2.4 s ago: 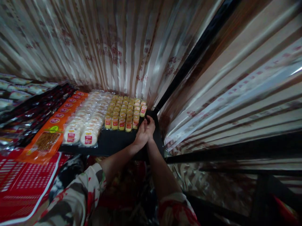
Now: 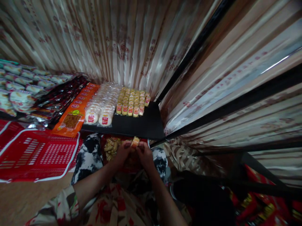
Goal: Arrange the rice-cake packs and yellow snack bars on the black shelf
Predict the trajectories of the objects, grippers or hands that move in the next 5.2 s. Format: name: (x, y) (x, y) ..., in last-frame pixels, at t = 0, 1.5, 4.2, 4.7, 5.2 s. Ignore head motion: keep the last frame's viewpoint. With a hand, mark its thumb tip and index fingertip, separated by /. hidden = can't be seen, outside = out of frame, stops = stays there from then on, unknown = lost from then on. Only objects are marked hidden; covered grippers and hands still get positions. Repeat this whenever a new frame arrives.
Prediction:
yellow snack bar with red label: (135, 143) (149, 105) stops
left hand: (133, 148)/(133, 143) (154, 110)/(154, 105) (128, 148)/(134, 146) unknown
right hand: (138, 148)/(138, 144) (151, 108)/(150, 105) (138, 135)/(134, 135) unknown

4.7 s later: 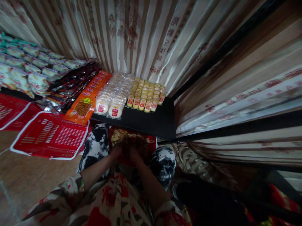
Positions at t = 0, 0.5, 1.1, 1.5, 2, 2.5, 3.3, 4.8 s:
yellow snack bar with red label: hidden hidden (131, 145) (135, 142) (145, 135) (156, 124) (166, 105) (161, 102)

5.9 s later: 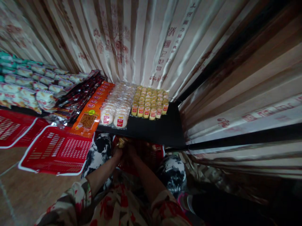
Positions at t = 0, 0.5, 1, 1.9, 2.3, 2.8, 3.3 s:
yellow snack bar with red label: hidden (134, 148) (140, 148) (157, 135) (161, 130) (168, 125) (170, 113)

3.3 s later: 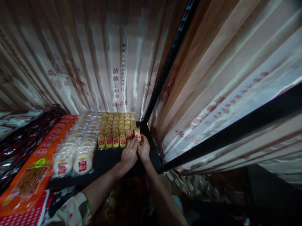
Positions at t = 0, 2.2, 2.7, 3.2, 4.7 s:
yellow snack bar with red label: hidden hidden (105, 191) (99, 192) (132, 152)
right hand: (138, 140)/(139, 135) (109, 195)/(105, 188) (108, 198)/(108, 190) (103, 200)/(102, 191) (135, 156)/(136, 147)

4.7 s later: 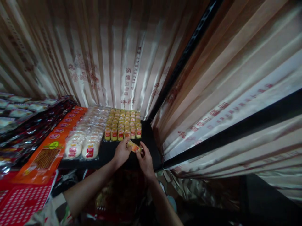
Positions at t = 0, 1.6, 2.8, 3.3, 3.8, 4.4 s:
yellow snack bar with red label: (134, 148) (145, 121) (142, 119) stops
left hand: (132, 147)/(132, 138) (142, 128)/(145, 122) unknown
right hand: (138, 151)/(139, 143) (144, 121)/(144, 118) unknown

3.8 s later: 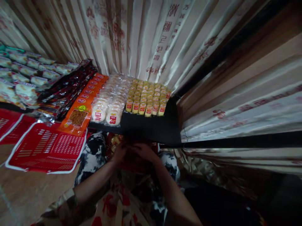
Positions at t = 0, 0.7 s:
right hand: (136, 148)/(130, 147) (149, 135)/(147, 131)

